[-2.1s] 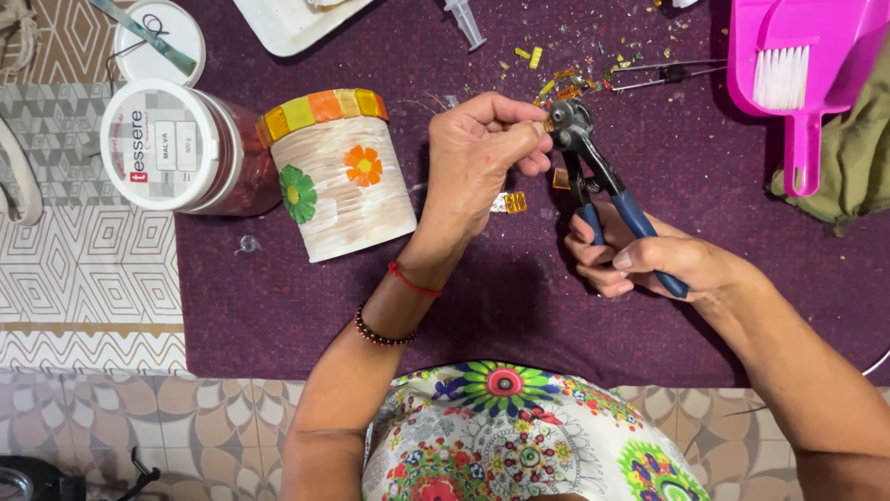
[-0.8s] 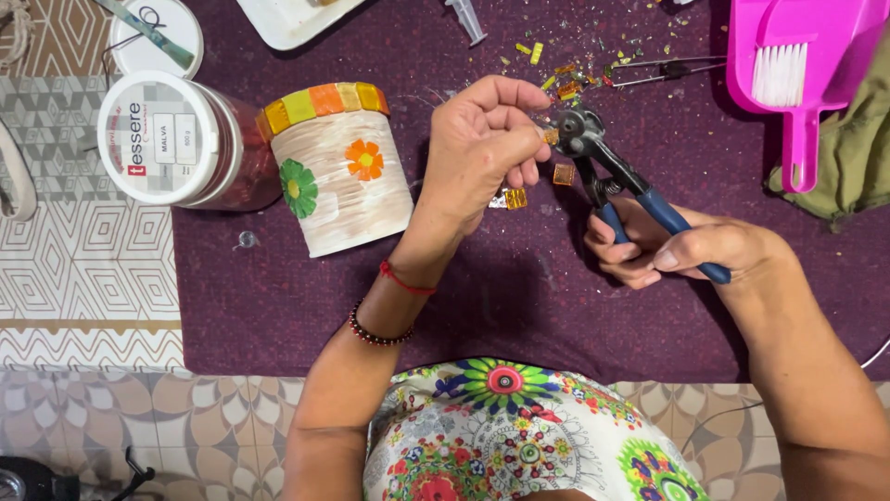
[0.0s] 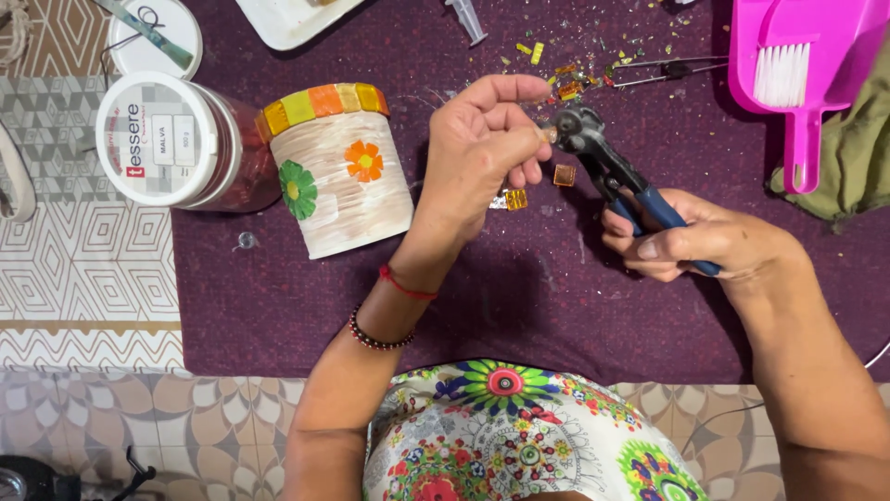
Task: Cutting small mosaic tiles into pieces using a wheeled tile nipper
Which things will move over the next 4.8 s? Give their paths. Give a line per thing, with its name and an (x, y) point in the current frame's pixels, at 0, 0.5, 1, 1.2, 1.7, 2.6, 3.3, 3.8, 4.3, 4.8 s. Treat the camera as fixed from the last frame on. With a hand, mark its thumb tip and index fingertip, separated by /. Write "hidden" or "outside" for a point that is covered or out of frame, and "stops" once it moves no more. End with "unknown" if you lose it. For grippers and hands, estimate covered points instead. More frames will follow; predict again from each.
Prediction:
blue-handled wheeled tile nipper: (612, 170) (633, 138) (628, 138) (625, 145) (615, 161) (609, 167) stops
small amber glass mosaic tile: (549, 135) (559, 108) (555, 99) (549, 106) (550, 119) (543, 118) (542, 121) (539, 128) (544, 122) (551, 128)
left hand: (539, 141)/(549, 94) (559, 118)/(554, 107) (549, 107)/(558, 78) (548, 111)/(549, 77) (553, 120)/(561, 103) (542, 135)/(553, 110) (539, 143)/(553, 114) (537, 141)/(549, 115) (539, 144)/(553, 95) (544, 142)/(545, 120)
right hand: (646, 258)/(624, 240) (677, 244)/(627, 218) (668, 245)/(621, 220) (666, 251)/(615, 223) (669, 269)/(608, 232) (657, 261)/(607, 232) (662, 274)/(604, 238) (644, 271)/(604, 240) (658, 266)/(604, 235) (647, 270)/(596, 235)

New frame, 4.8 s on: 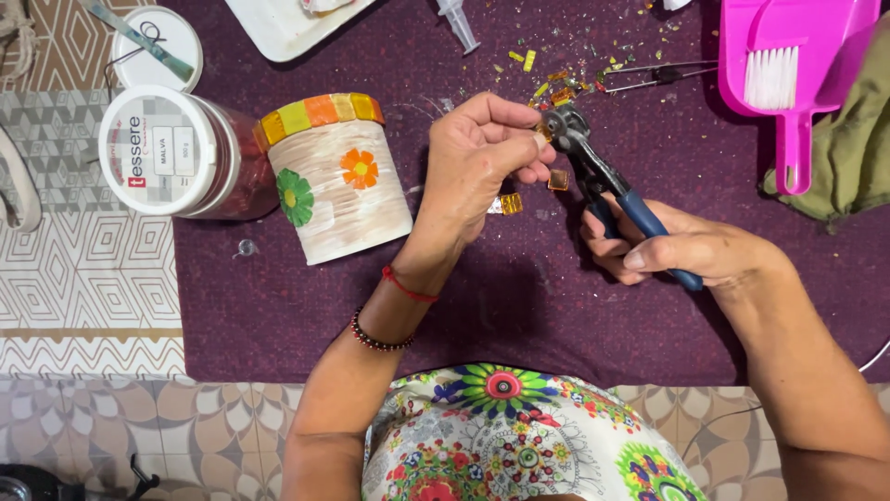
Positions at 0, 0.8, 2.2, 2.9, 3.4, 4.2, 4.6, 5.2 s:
right hand: (641, 271)/(591, 237) (642, 267)/(591, 239) (632, 272)/(592, 237) (627, 272)/(592, 240) (631, 274)/(586, 238) (623, 266)/(590, 238) (623, 268)/(586, 239) (620, 273)/(585, 242)

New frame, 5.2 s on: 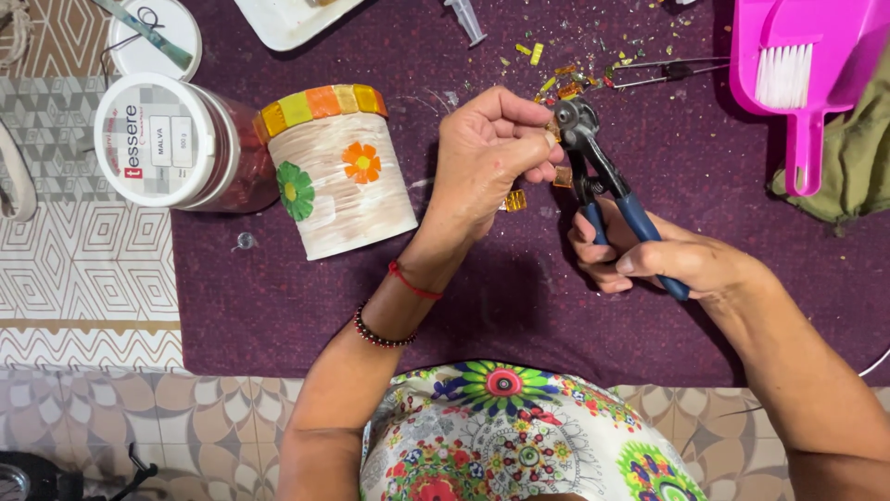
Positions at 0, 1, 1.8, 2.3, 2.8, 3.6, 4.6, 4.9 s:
blue-handled wheeled tile nipper: (595, 167) (596, 168) (593, 168) (593, 166) (594, 168) (620, 139) (624, 144) (620, 147)
small amber glass mosaic tile: (553, 129) (545, 122) (544, 124) (544, 125) (542, 123) (553, 104) (555, 104) (551, 116)
left hand: (544, 150)/(547, 123) (539, 141)/(541, 114) (542, 137)/(542, 115) (541, 137)/(542, 115) (536, 138)/(539, 114) (537, 133)/(555, 82) (549, 108)/(546, 109) (547, 125)/(539, 121)
right hand: (626, 273)/(591, 242) (630, 278)/(594, 241) (627, 278)/(598, 240) (629, 279)/(594, 239) (608, 264)/(604, 242) (643, 248)/(613, 217) (648, 255)/(608, 221) (649, 262)/(604, 222)

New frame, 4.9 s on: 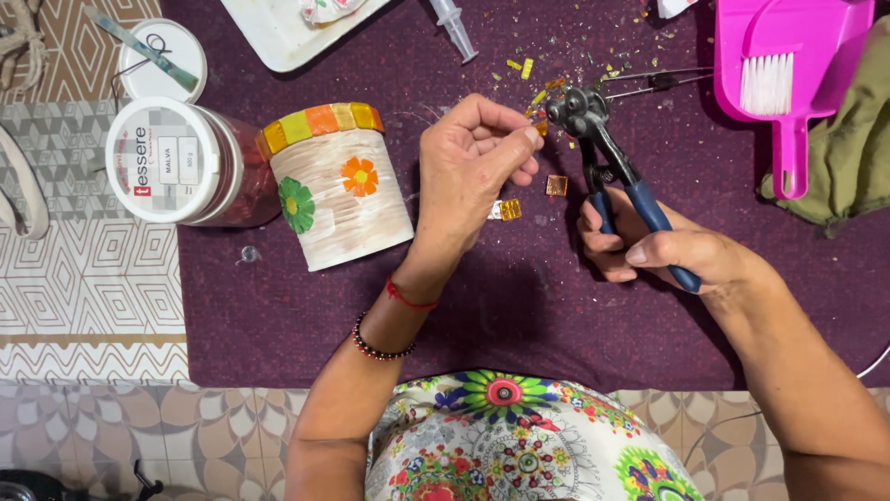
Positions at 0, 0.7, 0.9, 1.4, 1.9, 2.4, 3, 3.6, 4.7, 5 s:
blue-handled wheeled tile nipper: (606, 156) (589, 178) (588, 179) (585, 183) (585, 183) (613, 153) (591, 177) stops
left hand: (536, 136)/(527, 133) (533, 145)/(528, 134) (533, 146)/(530, 138) (528, 151)/(528, 140) (524, 154)/(531, 129) (525, 129)/(528, 118) (536, 135)/(531, 126) (531, 141)/(534, 126) (527, 149)/(534, 133) (521, 151)/(532, 132)
right hand: (638, 266)/(594, 229) (635, 281)/(587, 250) (630, 280)/(589, 253) (630, 284)/(588, 256) (628, 285)/(589, 254) (640, 261)/(601, 226) (630, 282)/(585, 245) (620, 278)/(588, 246) (631, 281)/(593, 248) (622, 273)/(598, 249)

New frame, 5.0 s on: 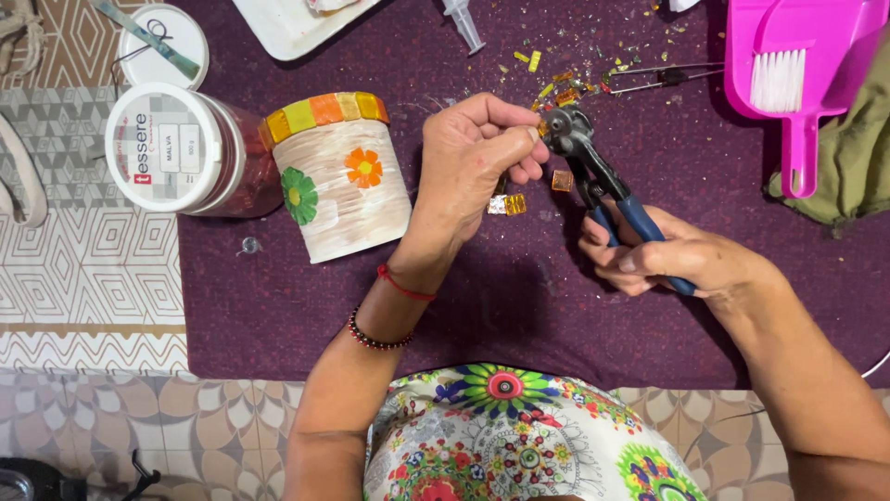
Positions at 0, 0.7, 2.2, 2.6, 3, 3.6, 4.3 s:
left hand: (528, 144)/(539, 124) (531, 146)/(543, 129) (533, 147)/(540, 134) (533, 148)/(540, 134) (546, 135)/(546, 125) (540, 139)/(542, 125) (538, 138)/(539, 125)
right hand: (628, 269)/(604, 245) (634, 279)/(595, 244) (625, 280)/(593, 246) (603, 269)/(600, 245) (628, 275)/(599, 247) (635, 280)/(594, 245) (620, 275)/(597, 243)

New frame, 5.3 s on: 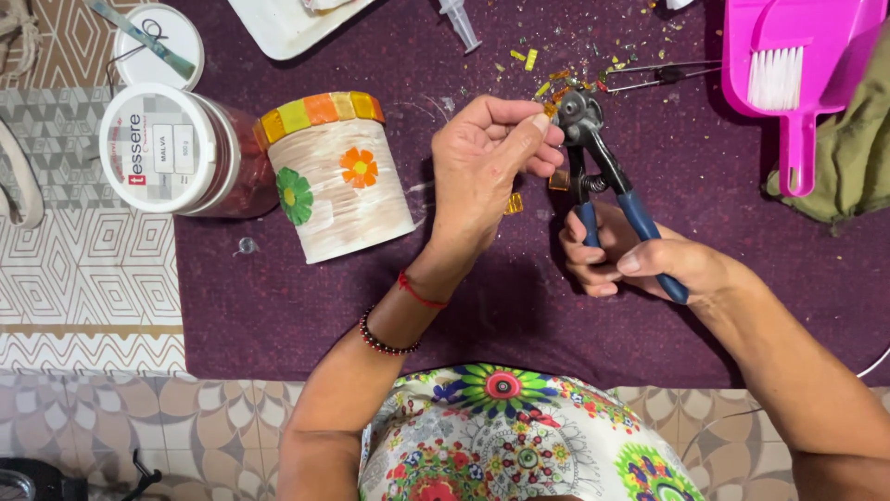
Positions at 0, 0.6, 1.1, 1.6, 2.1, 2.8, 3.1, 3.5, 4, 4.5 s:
blue-handled wheeled tile nipper: (595, 163) (591, 163) (589, 165) (588, 166) (586, 164) (587, 178) stops
small amber glass mosaic tile: (549, 110) (547, 113) (545, 114) (548, 116) (545, 116) (541, 135) stops
left hand: (545, 119)/(542, 115) (543, 122)/(541, 118) (539, 128)/(538, 120) (539, 131)/(539, 122) (536, 128)/(537, 119) (529, 147)/(538, 130) (526, 146)/(535, 132) stops
right hand: (622, 272)/(583, 245) (616, 272)/(589, 244) (609, 270)/(588, 244) (610, 276)/(587, 248) (594, 265)/(591, 243) (626, 283)/(583, 253) (625, 286)/(580, 254) (620, 287)/(579, 255) stops

